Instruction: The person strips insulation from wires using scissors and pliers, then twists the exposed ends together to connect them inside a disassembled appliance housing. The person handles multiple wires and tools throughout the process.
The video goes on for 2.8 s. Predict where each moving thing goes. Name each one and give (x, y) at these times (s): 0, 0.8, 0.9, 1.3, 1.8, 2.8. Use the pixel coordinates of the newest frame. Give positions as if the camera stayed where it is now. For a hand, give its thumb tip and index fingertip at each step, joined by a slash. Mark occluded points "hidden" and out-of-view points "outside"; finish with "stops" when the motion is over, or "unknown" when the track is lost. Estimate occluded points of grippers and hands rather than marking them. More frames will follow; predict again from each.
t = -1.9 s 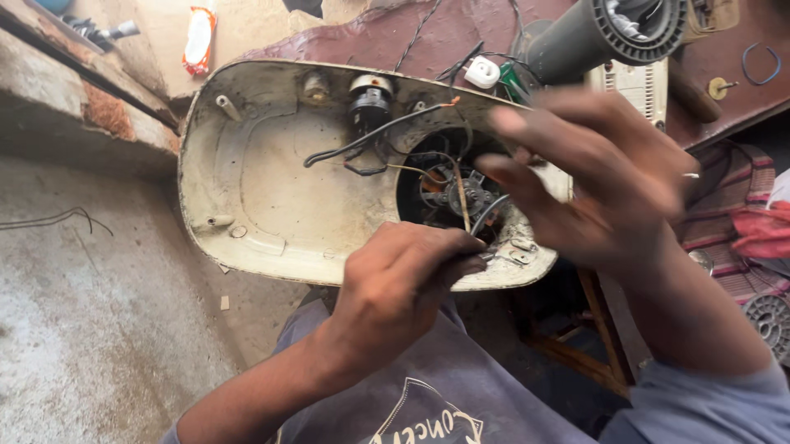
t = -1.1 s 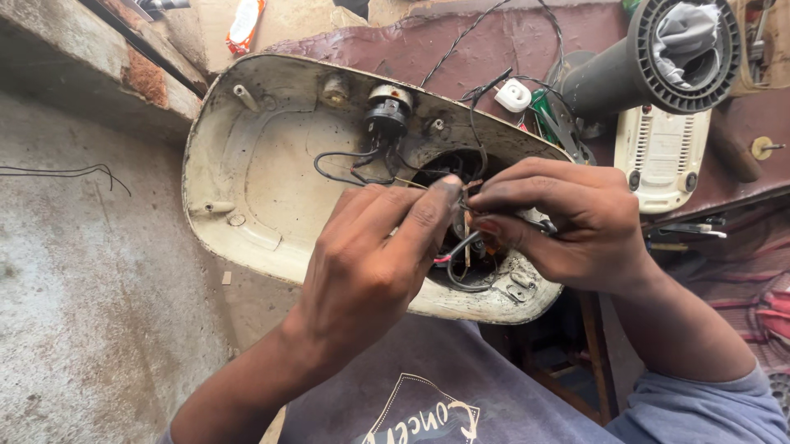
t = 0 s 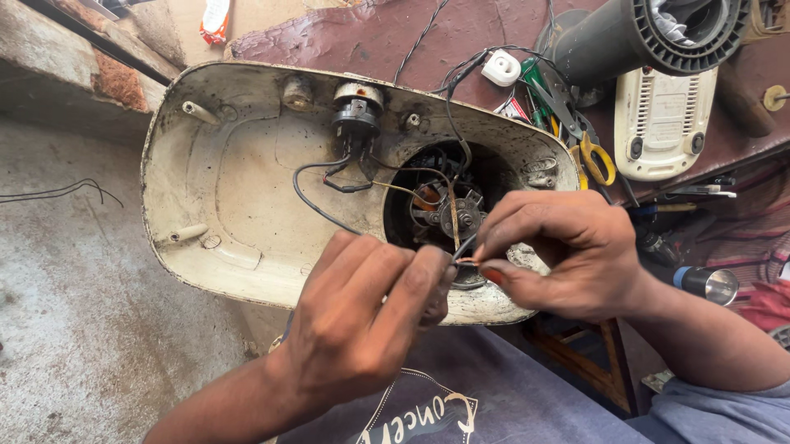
black switch wire: (304, 197) (295, 198) (292, 196) (301, 202) (308, 199) (341, 204)
black power cord with red and black leads: (467, 244) (472, 217) (468, 215) (485, 224) (485, 219) (478, 223)
left hand: (442, 292)/(436, 247) (428, 261)/(442, 244) (428, 257)/(443, 241) (423, 270)/(455, 247) (460, 281)/(463, 250) (485, 282)/(477, 257)
right hand: (493, 271)/(485, 251) (485, 279)/(480, 254) (480, 274)/(478, 250) (468, 267)/(493, 246) (485, 268)/(500, 259) (500, 278)/(491, 255)

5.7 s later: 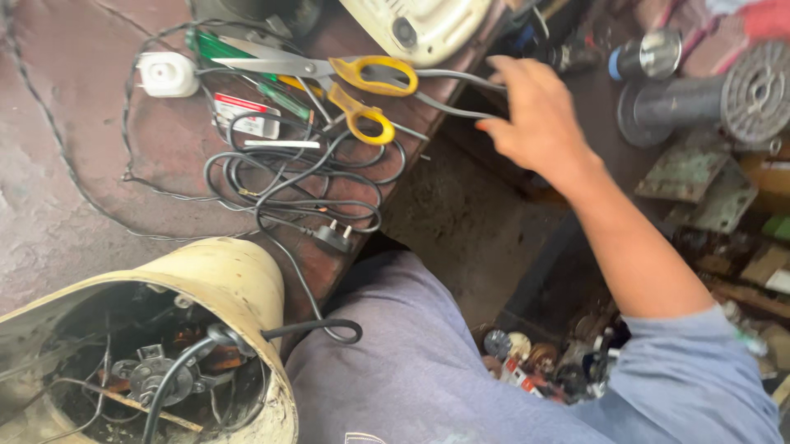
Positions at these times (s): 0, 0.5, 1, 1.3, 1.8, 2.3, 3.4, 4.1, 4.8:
metal pliers: (432, 89) (555, 39) hidden hidden hidden hidden hidden hidden hidden
black power cord with red and black leads: (175, 368) (175, 368) (234, 332) (218, 320) (227, 357) (223, 373) hidden (223, 359) hidden
right hand: (484, 124)/(492, 60) (638, 57)/(646, 12) (470, 176)/(488, 128) outside outside outside outside outside outside

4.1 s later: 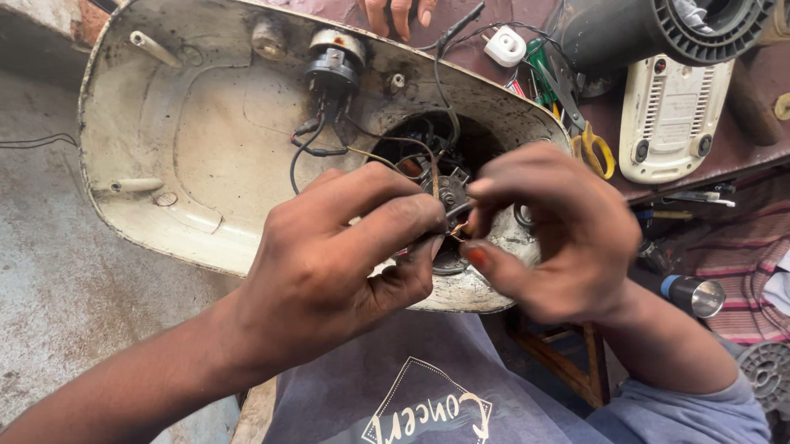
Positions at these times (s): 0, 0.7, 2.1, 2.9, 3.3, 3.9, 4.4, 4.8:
black switch wire: (294, 170) (287, 170) (288, 164) (296, 158) (290, 155) (298, 146) (332, 138) (319, 151)
black power cord with red and black leads: (459, 211) hidden (450, 208) (480, 198) (469, 198) (453, 199) (450, 195) (430, 191)
left hand: (435, 242)/(442, 211) (446, 239)/(445, 213) (448, 238)/(440, 209) (442, 223)/(434, 191) (452, 221)/(443, 185) (440, 214)/(435, 182) (417, 230)/(414, 186) (405, 276)/(415, 233)
right hand: (464, 240)/(476, 201) (455, 260)/(451, 228) (465, 239)/(470, 205) (458, 216)/(495, 194) (452, 222)/(461, 191) (466, 195)/(467, 177) (615, 136)/(628, 127) (562, 160)/(582, 139)

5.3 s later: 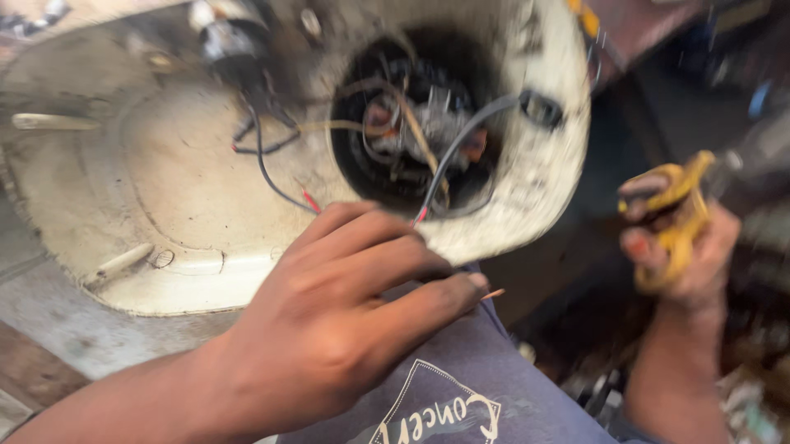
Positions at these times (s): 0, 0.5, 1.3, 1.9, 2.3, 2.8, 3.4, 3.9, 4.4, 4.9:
yellow-handled scissors: (681, 207) (463, 298) (478, 287) (464, 310) (463, 312) (463, 322) (621, 199) (600, 152) (556, 55) (556, 55)
black switch wire: (268, 176) (342, 193) (315, 200) (325, 205) (325, 194) (314, 192) (312, 209) (253, 223) (262, 204) (252, 203)
black power cord with red and black leads: (463, 136) (476, 176) (471, 189) (468, 198) (470, 191) (467, 192) (473, 169) (444, 181) (460, 173) (470, 144)
left hand: (433, 321)/(479, 282) (477, 316)/(493, 288) (462, 317)/(476, 293) (468, 344)/(481, 304) (466, 336)/(476, 309) (452, 342)/(474, 315) (424, 337)/(458, 313) (393, 321)/(426, 301) (436, 305)/(437, 294) (392, 320)/(444, 310)
right hand: (632, 234)/(638, 178) (404, 323)/(465, 260) (382, 346)/(415, 287) (416, 303)/(448, 260) (429, 311)/(449, 304) (414, 330)/(455, 292) (572, 219)/(586, 207) (532, 32)/(543, 17) (472, 296)/(473, 311) (455, 300)/(489, 296)

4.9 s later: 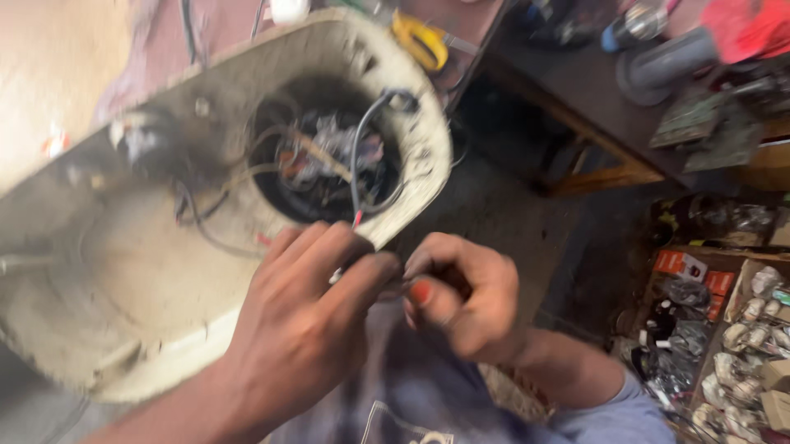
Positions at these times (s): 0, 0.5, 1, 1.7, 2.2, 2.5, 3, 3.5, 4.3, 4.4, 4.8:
black switch wire: (212, 238) (190, 255) (185, 269) (175, 259) (188, 263) (157, 286) (136, 299) (151, 297) (224, 312) (227, 312) (239, 305)
black power cord with red and black leads: (359, 138) (348, 160) (349, 169) (344, 180) (375, 194) (346, 203) (347, 196) (376, 172) (418, 182) stops
white insulating sleeve: hidden hidden hidden hidden hidden hidden hidden hidden (429, 270) (429, 267) (440, 257)
left hand: (364, 300)/(393, 267) (359, 298)/(367, 288) (361, 308)/(361, 288) (292, 318)/(298, 287) (277, 337)/(276, 319) (300, 365)/(290, 311) (291, 347)/(292, 328) (308, 349)/(270, 328) (371, 343)/(333, 313) (372, 337)/(337, 312) (371, 329)/(362, 313)
right hand: (412, 268)/(430, 247) (382, 290)/(392, 295) (380, 296)/(388, 290) (306, 308)/(348, 275) (335, 323)/(349, 275) (331, 344)/(333, 304) (360, 325)/(347, 306) (382, 278)/(365, 260) (448, 257)/(441, 242) (448, 253)/(441, 238) (452, 257)/(445, 230)

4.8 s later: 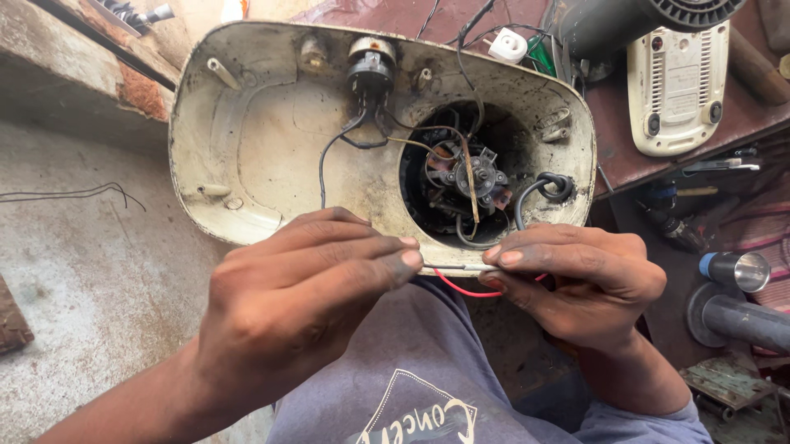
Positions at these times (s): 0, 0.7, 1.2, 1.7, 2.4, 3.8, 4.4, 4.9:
black switch wire: (322, 173) (312, 160) (310, 153) (307, 151) (306, 148) (314, 146) (312, 138) (365, 221)
black power cord with red and black leads: (521, 199) (509, 192) (505, 191) (507, 191) (507, 193) (506, 175) (505, 179) (508, 181)
white insulating sleeve: (481, 268) (453, 277) (457, 267) (450, 264) (470, 261) (455, 244) stops
left hand: (402, 277)/(413, 258) (402, 280)/(414, 259) (412, 278)/(422, 250) (402, 277)/(418, 247) (403, 255)/(413, 232) (433, 266)/(434, 235) (413, 239)/(413, 206) (389, 248)/(396, 131)
right hand: (488, 276)/(508, 250) (473, 278)/(479, 251) (476, 276)/(491, 251) (467, 272)/(477, 250) (489, 265)/(505, 248) (460, 258)/(471, 230) (484, 252)/(496, 232) (480, 251)/(489, 232)

